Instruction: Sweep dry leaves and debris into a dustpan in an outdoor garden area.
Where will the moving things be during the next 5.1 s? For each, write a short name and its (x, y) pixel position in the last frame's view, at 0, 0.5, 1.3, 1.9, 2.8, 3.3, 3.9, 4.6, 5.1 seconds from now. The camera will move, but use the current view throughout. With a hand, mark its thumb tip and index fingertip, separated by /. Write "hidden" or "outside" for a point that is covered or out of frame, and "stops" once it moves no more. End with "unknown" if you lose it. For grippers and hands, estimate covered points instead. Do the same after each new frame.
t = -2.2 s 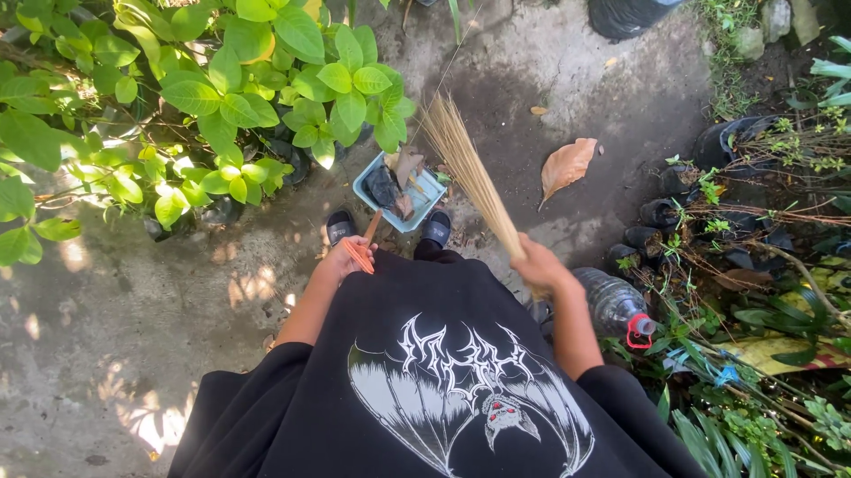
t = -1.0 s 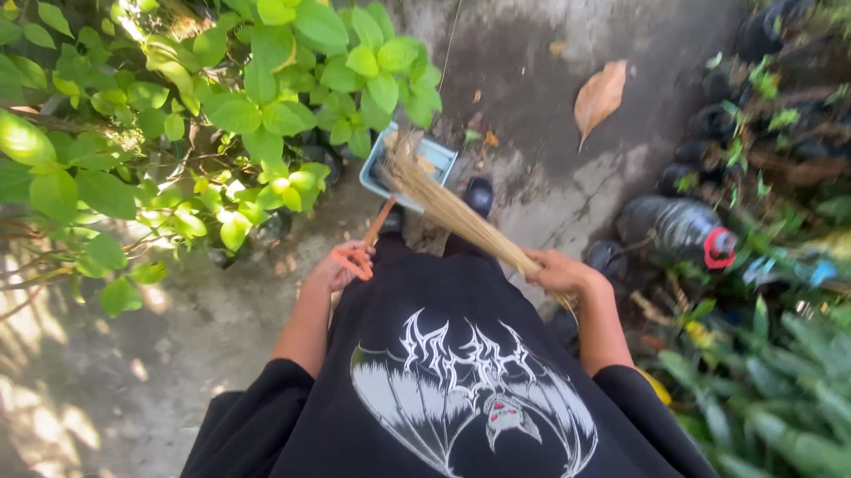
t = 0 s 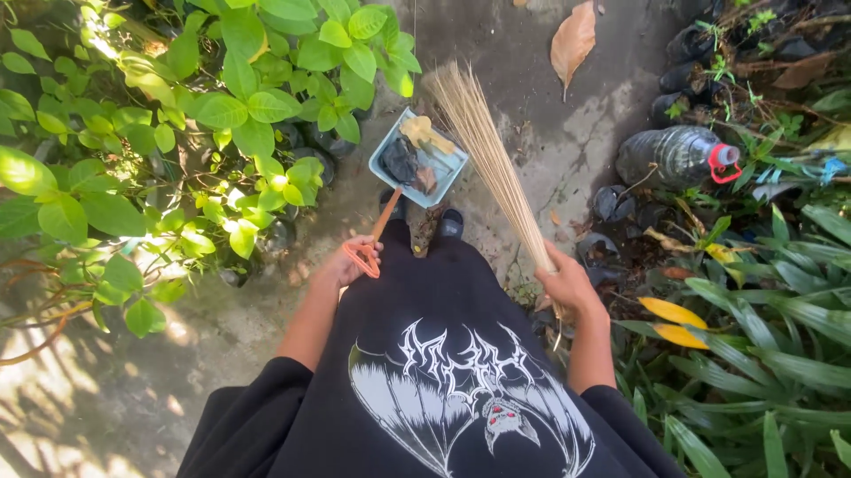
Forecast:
straw stick broom: (500, 173) (547, 202) (564, 179) (560, 192) (564, 195) (482, 185) (507, 215) (470, 241) (499, 196)
light blue dustpan with orange handle: (418, 159) (430, 187) (414, 199) (416, 194) (420, 200) (412, 202) (399, 205) stops
yellow dry leaf: (420, 131) (429, 160) (409, 172) (414, 168) (417, 176) (404, 175) (397, 199) stops
left hand: (371, 239)/(376, 244) (403, 261)/(407, 265) (400, 267)/(406, 272) (403, 262)/(408, 268) (408, 261)/(413, 265) (403, 262)/(411, 266) (395, 261)/(402, 263) stops
right hand: (539, 276)/(541, 239) (567, 273)/(562, 252) (571, 269)/(567, 252) (574, 277)/(568, 259) (582, 274)/(579, 251) (521, 233)/(513, 215) (584, 260)/(559, 235) (539, 262)/(519, 246) (575, 248)/(553, 221)

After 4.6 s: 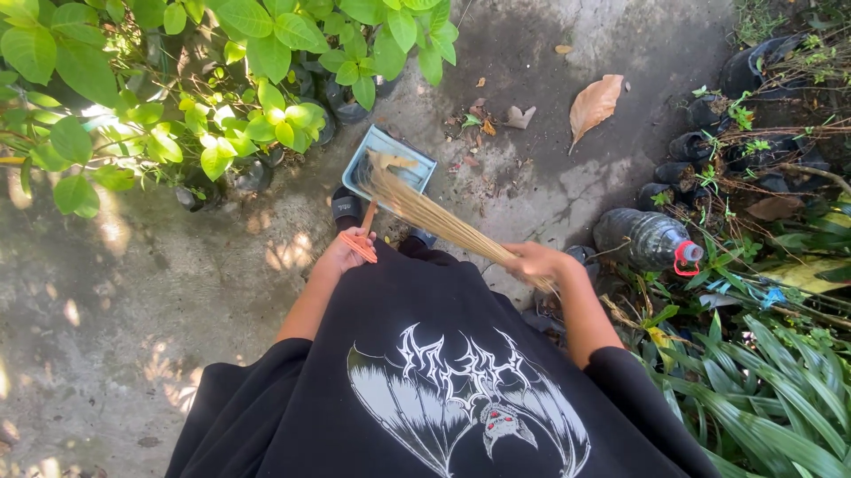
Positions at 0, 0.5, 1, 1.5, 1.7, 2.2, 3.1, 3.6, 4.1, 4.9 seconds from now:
straw stick broom: (447, 226) (491, 190) (448, 181) (463, 186) (456, 165) (445, 223) (432, 200) (412, 196) (449, 193) (475, 178)
light blue dustpan with orange handle: (388, 173) (388, 176) (379, 180) (368, 179) (371, 180) (374, 182) (369, 190) (367, 192) (372, 198) (374, 200)
yellow dry leaf: (388, 163) (387, 161) (377, 163) (372, 166) (371, 167) hidden hidden hidden (371, 183) (371, 184)
left hand: (365, 228)/(374, 234) (364, 230)/(370, 233) (361, 228)/(371, 231) (356, 226)/(365, 228) (358, 227)/(367, 230) (359, 228)/(369, 232) (358, 238)/(370, 242) (359, 238)/(367, 240) (357, 248)/(369, 249) (359, 245)/(372, 248)
right hand: (506, 268)/(492, 248) (545, 263)/(533, 232) (486, 230)/(481, 217) (538, 235)/(517, 208) (515, 226)/(505, 198) (519, 277)/(502, 247) (481, 253)/(473, 234) (467, 256)/(458, 234) (481, 249)/(479, 236) (517, 248)/(510, 224)

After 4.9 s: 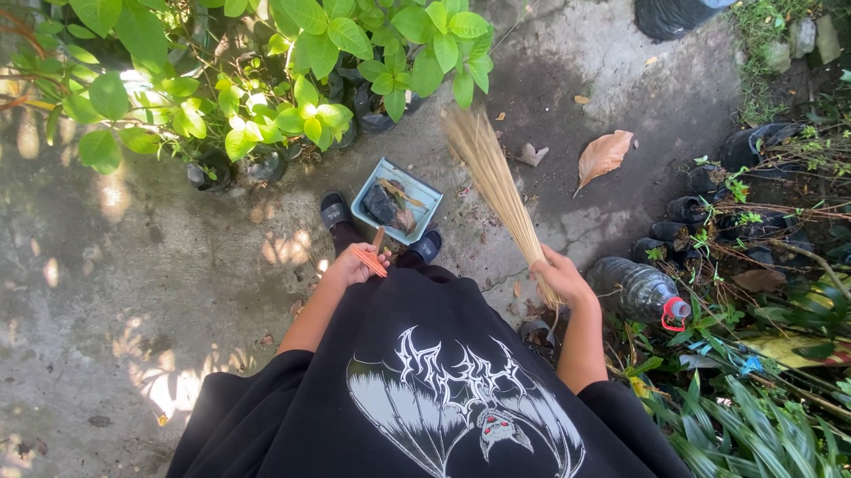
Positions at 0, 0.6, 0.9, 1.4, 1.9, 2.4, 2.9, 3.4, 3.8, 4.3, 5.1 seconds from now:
straw stick broom: (503, 197) (482, 232) (507, 203) (484, 225) (492, 202) (507, 222) (476, 223) (513, 219) (524, 224) (523, 223) (555, 210)
light blue dustpan with orange handle: (396, 203) (398, 197) (400, 199) (399, 200) (403, 198) (404, 200) (404, 199) (411, 201) (426, 201) (443, 193) (481, 176)
yellow dry leaf: (394, 189) (397, 187) (399, 187) (399, 186) (400, 184) (415, 183) (432, 180) (448, 176) (448, 176) (447, 175) (482, 164)
left hand: (375, 244)/(386, 249) (377, 240)/(389, 245) (379, 238)/(389, 244) (378, 239)/(388, 243) (380, 237)/(388, 241) (380, 239)/(389, 242) (381, 238)/(390, 241) (384, 241)/(391, 247) (394, 237)/(398, 243) (404, 238)/(407, 246) (435, 218)/(436, 223)
right hand: (533, 268)/(528, 245) (530, 285)/(517, 269) (531, 282)/(525, 261) (516, 282)/(512, 268) (514, 276)/(517, 251) (521, 287)/(526, 267) (521, 296)/(518, 267) (530, 298)/(532, 272) (532, 301)/(537, 278) (552, 309)/(550, 281) (553, 296)/(559, 273)

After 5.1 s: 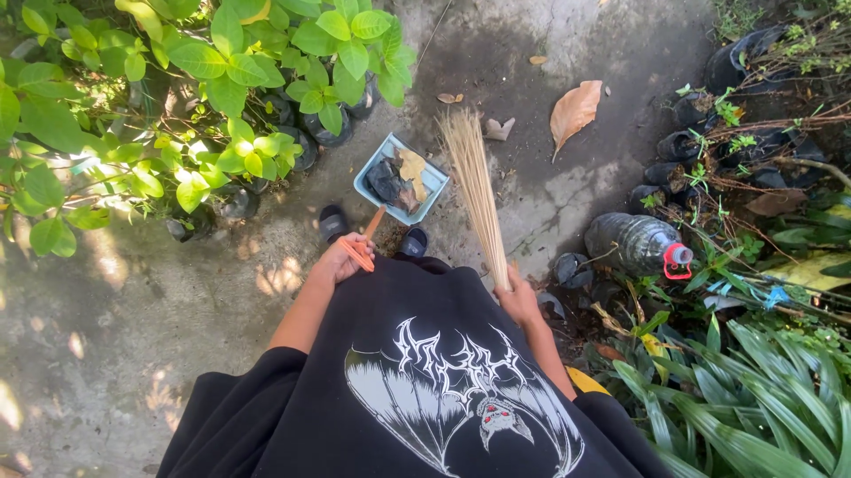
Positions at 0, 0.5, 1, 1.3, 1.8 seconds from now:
straw stick broom: (480, 199) (503, 162) (497, 148) (509, 134) (495, 128)
light blue dustpan with orange handle: (400, 181) (418, 124) (382, 97) (386, 84) (408, 74)
yellow dry leaf: (411, 165) (433, 118) (398, 98) (403, 87) (418, 77)
left hand: (364, 233)/(366, 239) (365, 181)/(366, 189) (343, 137)/(344, 145) (338, 124)/(340, 132) (352, 108)/(356, 117)
right hand: (495, 288)/(500, 262) (480, 266)/(497, 244) (451, 235)/(473, 218) (457, 223)/(479, 209) (472, 210)/(490, 195)

